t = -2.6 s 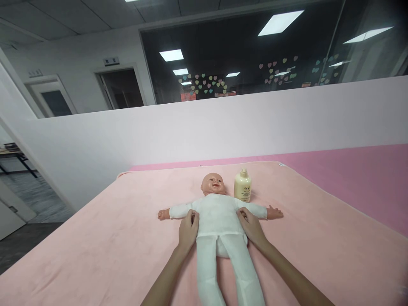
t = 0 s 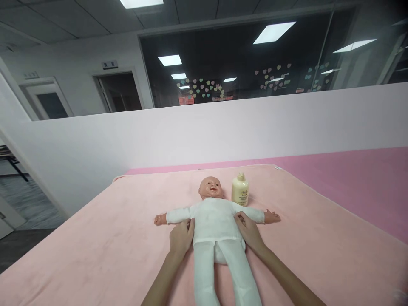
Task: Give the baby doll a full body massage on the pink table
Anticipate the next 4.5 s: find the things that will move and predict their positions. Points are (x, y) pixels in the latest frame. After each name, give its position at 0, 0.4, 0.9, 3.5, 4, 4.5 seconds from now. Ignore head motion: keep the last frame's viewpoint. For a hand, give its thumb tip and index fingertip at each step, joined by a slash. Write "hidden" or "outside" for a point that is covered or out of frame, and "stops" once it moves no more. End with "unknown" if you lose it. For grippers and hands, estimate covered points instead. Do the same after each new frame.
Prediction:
right hand: (235, 216)/(235, 222) (236, 216)/(235, 221) (236, 216)/(235, 221) (260, 206)/(261, 207) (260, 207)/(261, 209) unknown

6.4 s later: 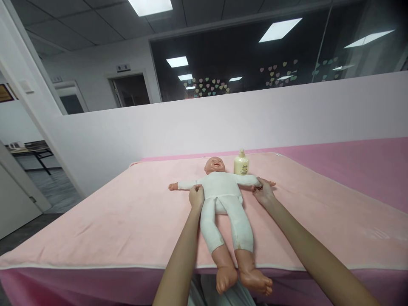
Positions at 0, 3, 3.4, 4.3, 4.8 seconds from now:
left hand: (201, 188)/(202, 186) (180, 182)/(183, 182) (184, 183)/(184, 182) stops

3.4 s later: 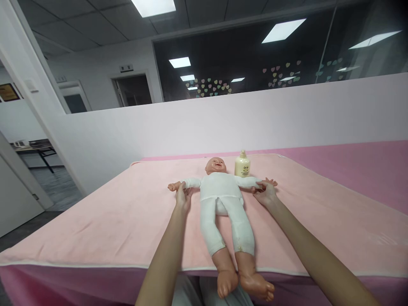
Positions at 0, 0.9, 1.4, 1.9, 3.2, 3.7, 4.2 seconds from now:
left hand: (185, 182)/(184, 182) (184, 182)/(185, 182) (184, 182)/(185, 181) (185, 182)/(185, 181) (190, 188)/(185, 186) (183, 185)/(165, 183) (185, 185)/(169, 181)

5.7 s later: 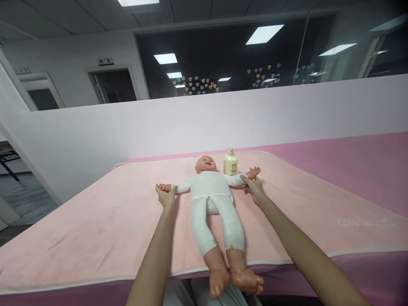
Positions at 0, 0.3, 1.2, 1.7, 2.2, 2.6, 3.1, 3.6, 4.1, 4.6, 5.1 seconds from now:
left hand: (176, 186)/(158, 183) (176, 187)/(160, 184) (176, 187)/(163, 185) (176, 188)/(160, 183) (176, 188)/(160, 183) (176, 189)/(160, 184) (175, 190)/(161, 183) (164, 183)/(156, 178) (170, 185)/(173, 180) (168, 189)/(173, 181) (167, 193)/(174, 181)
right hand: (240, 175)/(247, 173) (240, 176)/(245, 176) (243, 174)/(246, 176) (242, 175)/(249, 171) (245, 174)/(247, 178) (244, 174)/(246, 180) (245, 175)/(247, 178) (257, 177)/(266, 174) (238, 179)/(236, 178) stops

